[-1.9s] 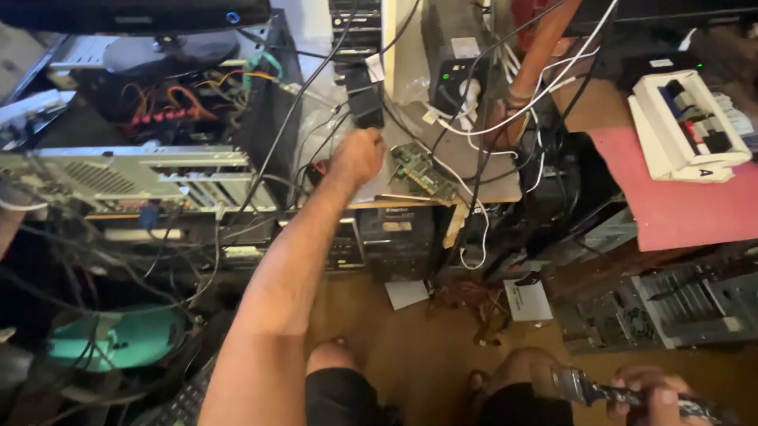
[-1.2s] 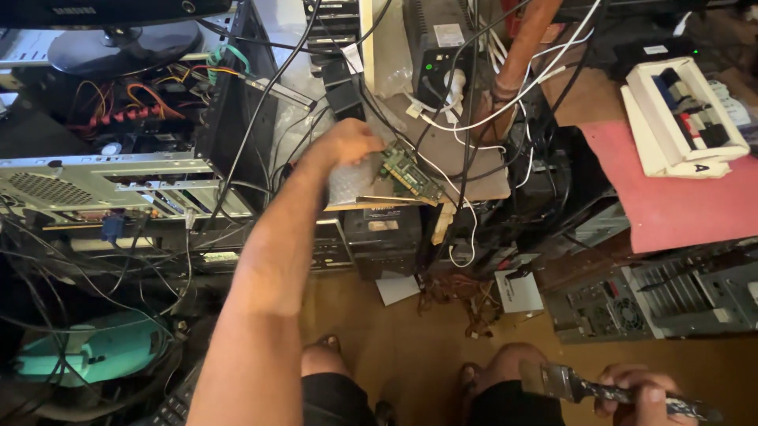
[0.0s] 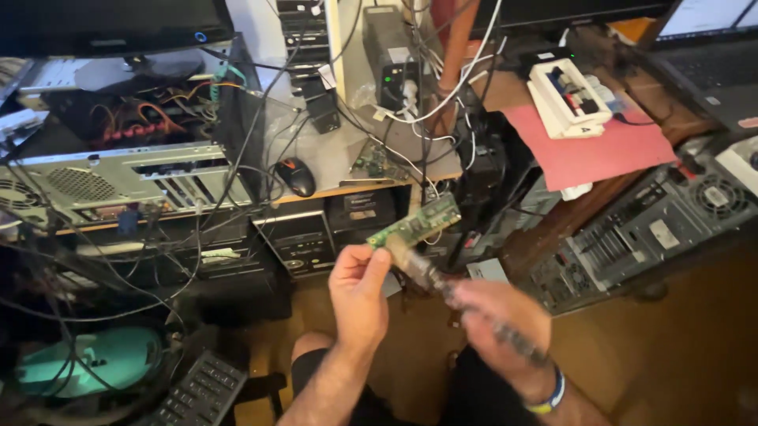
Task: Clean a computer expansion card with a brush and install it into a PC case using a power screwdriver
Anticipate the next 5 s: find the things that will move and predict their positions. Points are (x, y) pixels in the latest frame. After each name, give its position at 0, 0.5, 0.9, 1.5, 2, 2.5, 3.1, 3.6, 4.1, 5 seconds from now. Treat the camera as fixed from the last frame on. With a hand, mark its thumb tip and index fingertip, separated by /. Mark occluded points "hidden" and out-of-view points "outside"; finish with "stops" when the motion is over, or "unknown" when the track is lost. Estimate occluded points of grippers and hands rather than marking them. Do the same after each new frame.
paintbrush with dark handle: (456, 296) (470, 285) (558, 266) (508, 259) (530, 292) (558, 258) (508, 270) (468, 300) (474, 281) (428, 205)
green expansion card without bracket: (415, 225) (408, 225) (406, 254) (411, 271) (413, 295) (419, 297) (398, 263) (403, 256) (397, 259) (353, 270)
left hand: (383, 254)/(375, 256) (376, 260)/(368, 260) (361, 273)/(362, 280) (367, 284)/(365, 284) (340, 281)/(366, 274) (362, 313)/(375, 293) (368, 295)/(372, 284) (370, 294)/(373, 284) (360, 294)/(366, 283) (339, 332)/(334, 301)
right hand: (467, 309)/(457, 294) (489, 294)/(479, 287) (546, 238)/(530, 242) (471, 263)/(469, 266) (476, 302)/(482, 311) (524, 280)/(512, 264) (534, 280)/(506, 286) (489, 329)/(471, 311) (506, 298)/(487, 286) (389, 213)/(385, 222)

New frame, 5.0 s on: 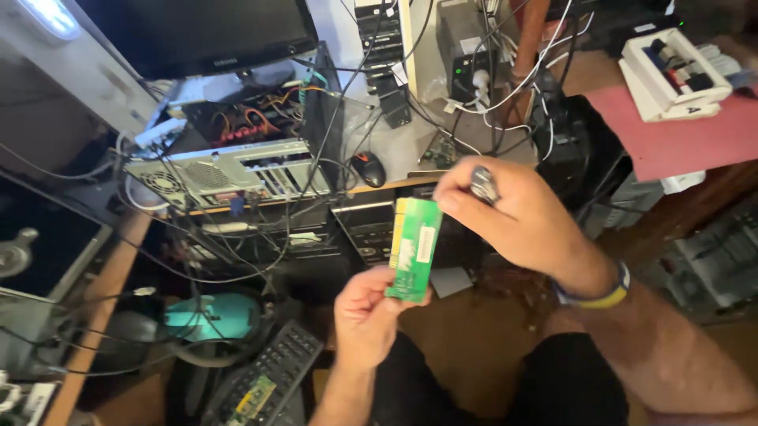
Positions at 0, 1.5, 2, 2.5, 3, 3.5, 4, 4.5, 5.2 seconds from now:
paintbrush with dark handle: (483, 189) (348, 183) (458, 201) (473, 253) (454, 240) (405, 265) (461, 295) (481, 293) (563, 303)
green expansion card without bracket: (413, 250) (391, 245) (409, 228) (405, 244) (385, 262) (304, 300) (245, 397) (257, 392) (245, 368)
left hand: (399, 303)/(396, 277) (435, 280)/(400, 258) (402, 285)/(377, 261) (379, 270)/(364, 252) (351, 274)/(349, 275) (276, 312)/(273, 319) (225, 412)/outside (238, 413)/(241, 424) (309, 305)/(306, 295)
right hand: (445, 196)/(441, 204) (340, 204)/(360, 208) (421, 169)/(420, 173) (444, 220)/(446, 237) (422, 230)/(431, 243) (375, 250)/(375, 262) (436, 282)/(437, 290) (461, 281)/(461, 290) (603, 264)/(570, 284)

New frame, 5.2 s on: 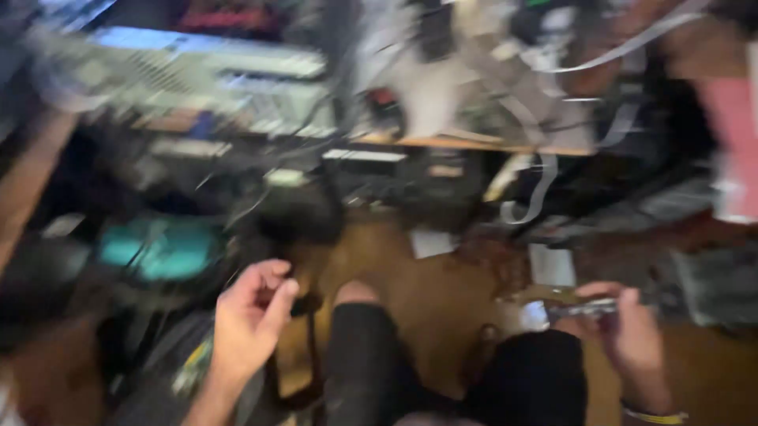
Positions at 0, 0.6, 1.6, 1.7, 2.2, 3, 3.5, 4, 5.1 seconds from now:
paintbrush with dark handle: (568, 311) (584, 332) (599, 270) (571, 236) (508, 175) (530, 197) (599, 242) (563, 329) (613, 373)
green expansion card with metal bracket: hidden (488, 106) (487, 169) (472, 161) (477, 151) (481, 174) (501, 261) (517, 247) (514, 256)
left hand: (287, 284)/(285, 269) (442, 146)/(465, 126) (430, 187)/(437, 182) (422, 183)/(429, 178) (437, 182)/(444, 175) (435, 187)/(441, 189) (426, 256)/(428, 253) (436, 276)/(432, 282) (422, 271)/(427, 295)
right hand: (629, 284)/(580, 292) (652, 314)/(604, 314) (590, 230)/(574, 228) (544, 210)/(537, 202) (490, 164)/(500, 141) (521, 149)/(521, 134) (601, 201)/(573, 210) (604, 353)/(581, 330) (682, 388)/(637, 387)

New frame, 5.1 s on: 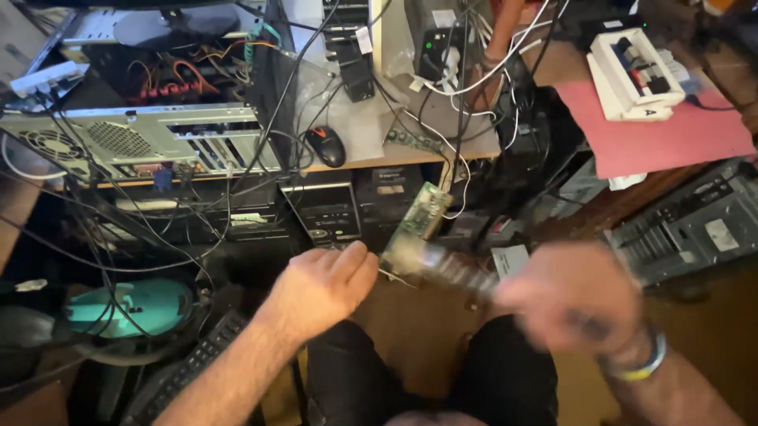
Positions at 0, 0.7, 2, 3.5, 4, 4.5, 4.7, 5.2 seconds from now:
paintbrush with dark handle: (488, 285) (467, 309) (501, 247) (511, 245) (503, 260) (503, 250) (482, 260) (463, 283)
green expansion card with metal bracket: (418, 222) (423, 227) (416, 222) (420, 233) (425, 219) (328, 257) (353, 244) (379, 242)
left hand: (356, 253)/(361, 270) (364, 261)/(367, 266) (393, 262)/(397, 225) (383, 255)/(399, 240) (378, 248)/(402, 250) (378, 264)/(404, 258) (397, 278)/(407, 286) (346, 259)/(395, 236)
right hand: (531, 282)/(504, 290) (551, 303)/(532, 320) (538, 258)/(517, 258) (552, 271)/(528, 264) (564, 253)/(529, 256) (558, 250)/(536, 249) (524, 260)/(504, 257) (488, 271)/(471, 275)

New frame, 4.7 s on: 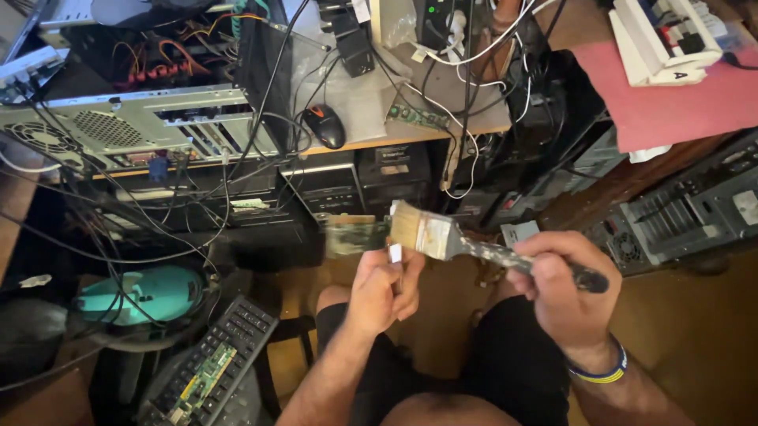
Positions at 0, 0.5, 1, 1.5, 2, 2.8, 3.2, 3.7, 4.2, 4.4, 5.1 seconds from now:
paintbrush with dark handle: (491, 252) (471, 278) (481, 233) (490, 252) (522, 278) (490, 265) (486, 264) (487, 261) (486, 265) (482, 265) (382, 287)
green expansion card with metal bracket: (356, 234) (383, 232) (387, 234) (354, 237) (404, 249) (403, 224) (398, 228) (399, 237) (409, 279) (404, 280) (179, 375)
left hand: (403, 269)/(413, 277) (348, 252)/(400, 225) (349, 244)/(407, 222) (358, 232)/(410, 225) (343, 250)/(363, 242) (343, 248)/(372, 249) (345, 252)/(370, 254) (353, 271)/(362, 256) (342, 283)/(354, 280) (340, 288)/(349, 283) outside
right hand: (537, 252)/(516, 249) (498, 265)/(480, 268) (498, 245)/(483, 254) (511, 262)/(490, 264) (517, 230)/(500, 239) (458, 237)/(453, 236) (455, 234)/(451, 246) (455, 235)/(452, 235) (460, 248)/(447, 242) (449, 254)/(442, 243) (350, 281)/(342, 278)

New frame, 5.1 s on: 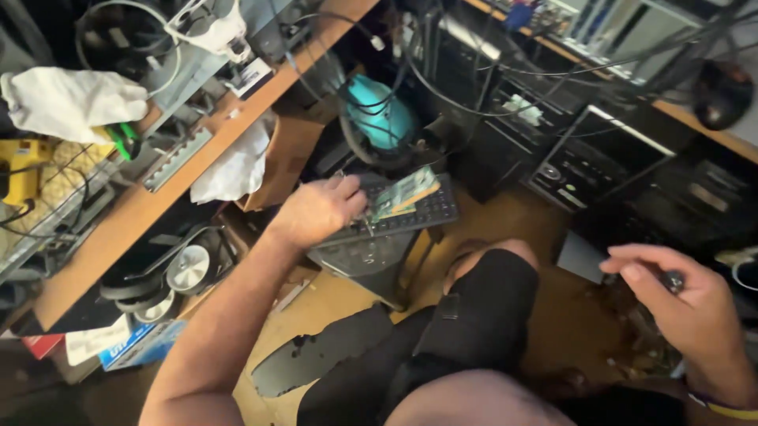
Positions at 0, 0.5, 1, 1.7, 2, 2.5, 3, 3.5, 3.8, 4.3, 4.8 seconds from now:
paintbrush with dark handle: (657, 298) (655, 304) (681, 297) outside outside outside (744, 297) (741, 261) outside outside outside
green expansion card with metal bracket: (403, 195) (388, 209) (390, 203) stops
green expansion card with metal bracket: outside outside outside outside outside outside (736, 170) (736, 153) (749, 212) outside outside
left hand: (365, 205)/(349, 208) (356, 207)/(357, 208) (348, 208)/(360, 199) (374, 201)/(395, 182) (636, 193)/(651, 181) outside/(750, 138) (680, 165)/(676, 153) (686, 141)/(681, 144) (672, 194)/(653, 195) (713, 247)/(730, 247) (701, 220)/(690, 234)
right hand: (627, 263)/(613, 252) (630, 274)/(621, 267) (655, 279)/(640, 267) outside outside outside/(755, 277) outside/(750, 221) (729, 223)/(741, 215) outside outside outside

